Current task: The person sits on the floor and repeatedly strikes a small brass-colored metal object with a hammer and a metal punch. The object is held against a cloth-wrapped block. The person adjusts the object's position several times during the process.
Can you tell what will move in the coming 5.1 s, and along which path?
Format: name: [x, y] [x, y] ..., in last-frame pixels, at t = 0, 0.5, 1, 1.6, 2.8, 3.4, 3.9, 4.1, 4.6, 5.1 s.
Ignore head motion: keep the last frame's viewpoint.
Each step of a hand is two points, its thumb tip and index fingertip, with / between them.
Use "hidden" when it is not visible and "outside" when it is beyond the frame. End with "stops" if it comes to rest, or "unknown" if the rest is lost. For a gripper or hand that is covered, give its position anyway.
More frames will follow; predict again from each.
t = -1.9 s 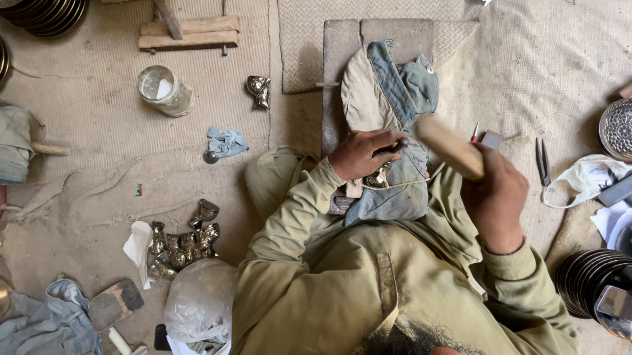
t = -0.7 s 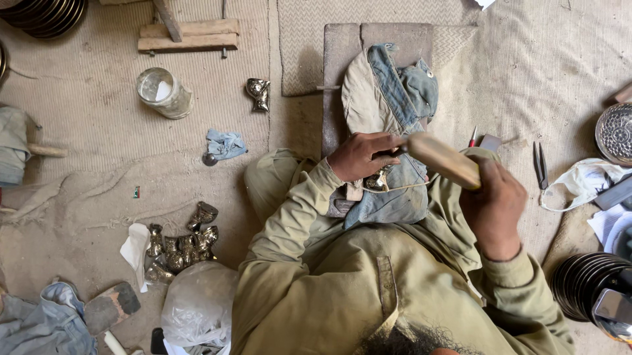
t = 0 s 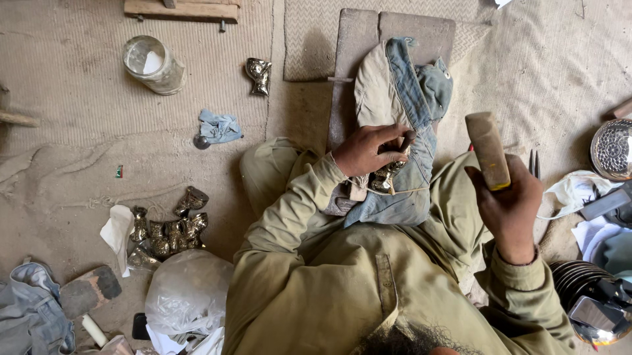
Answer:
wooden mallet stick with yellow end: [491, 158] [479, 150] [461, 157] [484, 151] [542, 155] [462, 151] [484, 158] [481, 154] [473, 150] [483, 155]
metal punch: [405, 143] [405, 144] [403, 147] [406, 146] [410, 146] [409, 146] [398, 136] [403, 136] [394, 126] [422, 139]
left hand: [404, 160]/[412, 128] [404, 162]/[413, 127] [406, 162]/[414, 127] [405, 165]/[413, 138] [409, 163]/[417, 136] [409, 164]/[418, 130] [405, 156]/[411, 132] [404, 157]/[411, 131] [404, 148]/[406, 127] [413, 159]/[426, 124]
right hand: [470, 170]/[482, 163] [488, 163]/[488, 153] [494, 169]/[490, 158] [492, 167]/[493, 157] [496, 155]/[512, 155] [493, 163]/[487, 151] [490, 168]/[497, 162] [486, 166]/[494, 155] [485, 158]/[492, 148] [470, 171]/[484, 153]

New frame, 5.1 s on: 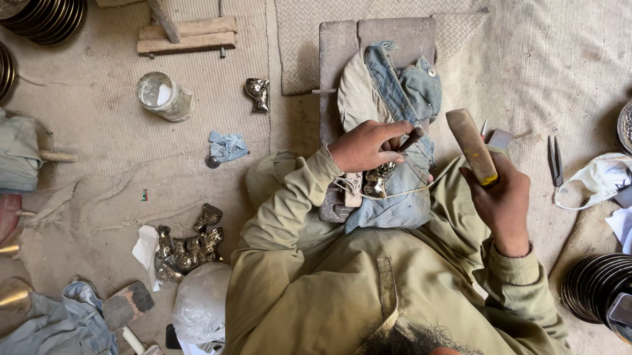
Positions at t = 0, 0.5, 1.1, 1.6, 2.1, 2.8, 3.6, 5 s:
wooden mallet stick with yellow end: [475, 153] [512, 146] [465, 147] [472, 144] [456, 148] [483, 130] [462, 138] [450, 151]
metal punch: [410, 140] [410, 141] [408, 141] [405, 142] [402, 142] [403, 133] [406, 131] [392, 125]
left hand: [403, 161]/[412, 125] [401, 162]/[412, 129] [400, 159]/[413, 125] [399, 161]/[409, 126] [395, 161]/[408, 133] [400, 155]/[407, 120] [400, 157]/[411, 120] [394, 148]/[397, 122]
right hand: [462, 170]/[476, 150] [475, 159]/[490, 146] [478, 164]/[485, 149] [470, 163]/[478, 158] [482, 169]/[480, 153] [469, 161]/[489, 130] [491, 155]/[483, 132] [465, 174]/[466, 144]

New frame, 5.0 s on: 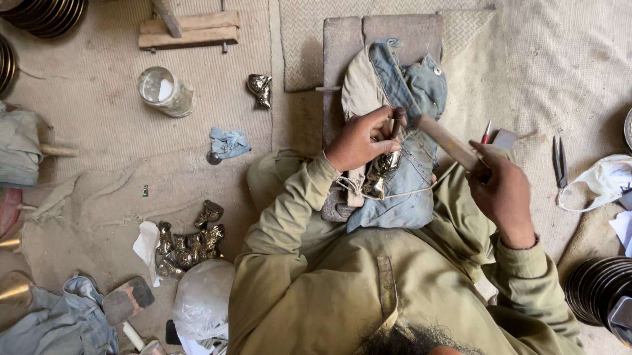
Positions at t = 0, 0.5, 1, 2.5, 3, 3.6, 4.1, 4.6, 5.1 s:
wooden mallet stick with yellow end: [457, 151] [483, 111] [464, 122] [472, 137] [475, 136] [471, 136] [490, 126] [474, 135] [516, 151]
metal punch: [398, 124] [405, 125] [407, 125] [410, 133] [410, 132] [411, 130] [411, 131] [411, 131] [412, 138]
left hand: [400, 148]/[404, 122] [404, 151]/[405, 115] [407, 150]/[406, 112] [403, 158]/[416, 121] [405, 158]/[412, 119] [404, 156]/[417, 121] [405, 154]/[419, 117] [402, 154]/[421, 121] [403, 159]/[420, 126]
right hand: [472, 174]/[473, 144] [480, 143]/[490, 105] [493, 141]/[479, 115] [487, 157]/[489, 123] [500, 158]/[497, 132] [496, 151]/[490, 122] [492, 157]/[503, 129] [490, 155]/[492, 131] [491, 161]/[492, 160]

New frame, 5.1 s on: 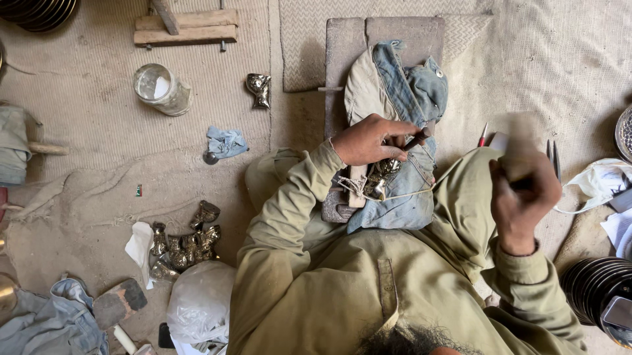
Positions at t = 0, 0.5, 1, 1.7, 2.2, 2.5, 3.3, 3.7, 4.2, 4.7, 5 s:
wooden mallet stick with yellow end: [520, 153] [461, 151] [458, 127] [473, 120] [471, 126] [498, 117] [545, 136] [401, 146] [403, 145] [439, 146] [447, 146]
metal punch: [416, 139] [401, 128] [399, 130] [401, 133] [402, 133] [399, 134] [398, 138] [374, 141] [376, 143] [402, 131] [403, 131]
left hand: [406, 160]/[424, 127] [401, 153]/[407, 116] [400, 154]/[409, 117] [400, 155]/[410, 120] [398, 156]/[411, 124] [396, 157]/[410, 126] [396, 157]/[404, 134] [376, 147]/[382, 133] [386, 151]/[385, 130] [407, 150]/[406, 129] [406, 151]/[405, 117]
right hand: [495, 162]/[497, 162] [484, 162]/[484, 137] [489, 139]/[480, 116] [499, 150]/[495, 120] [497, 149]/[491, 122] [499, 147]/[512, 121] [498, 163]/[516, 160] [384, 172]/[399, 145] [394, 169]/[409, 150] [443, 172]/[453, 141] [473, 161]/[460, 133]

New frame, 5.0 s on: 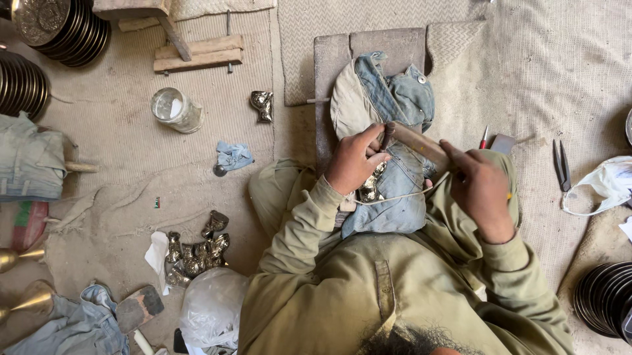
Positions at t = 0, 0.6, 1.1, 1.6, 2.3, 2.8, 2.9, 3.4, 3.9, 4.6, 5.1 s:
wooden mallet stick with yellow end: [429, 151] [457, 126] [448, 132] [449, 127] [463, 120] [483, 113] [440, 142] [439, 192] [401, 175] [417, 173] [409, 170]
metal punch: [386, 138] [386, 134] [386, 132] [388, 131] [386, 133] [384, 132] [381, 140] [343, 160] [342, 163] [345, 162] [346, 158]
left hand: [390, 156]/[386, 124] [390, 154]/[386, 122] [388, 152]/[385, 122] [389, 150]/[387, 118] [388, 152]/[385, 122] [387, 151]/[386, 121] [384, 153]/[380, 128] [365, 166]/[351, 163] stops
right hand: [456, 165]/[439, 138] [479, 147]/[477, 117] [478, 150]/[463, 127] [482, 145]/[472, 121] [480, 146]/[485, 120] [483, 148]/[500, 117] [472, 165]/[454, 135] [391, 191]/[398, 181] [434, 179]/[423, 159] [436, 167]/[434, 162] [438, 177]/[443, 175]

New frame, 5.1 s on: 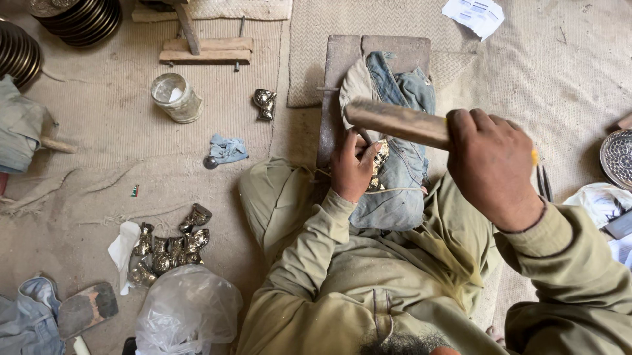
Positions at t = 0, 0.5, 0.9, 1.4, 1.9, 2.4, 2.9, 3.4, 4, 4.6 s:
wooden mallet stick with yellow end: [430, 130] [441, 135] [428, 125] [449, 122] [452, 157] [461, 150] [452, 152] [454, 157] [456, 154] [451, 145]
metal punch: [363, 136] [366, 137] [365, 135] [370, 132] [375, 142] [370, 149] [372, 150] [373, 152] [374, 148] [379, 140]
left hand: [380, 144]/[367, 138] [380, 142]/[368, 139] [382, 143]/[370, 136] [384, 142]/[377, 129] [387, 149]/[379, 138] [384, 147]/[378, 137] [386, 148]/[380, 141] [386, 149]/[380, 139] [385, 151]/[380, 132] [386, 150]/[381, 138]
right hand: [458, 134]/[462, 132] [461, 130]/[462, 128] [467, 135]/[460, 112] [472, 136]/[474, 124] [466, 158]/[465, 149] [482, 150]/[481, 130] [476, 160]/[474, 141] [472, 164]/[471, 149] [473, 164]/[472, 146] [477, 162]/[472, 141]

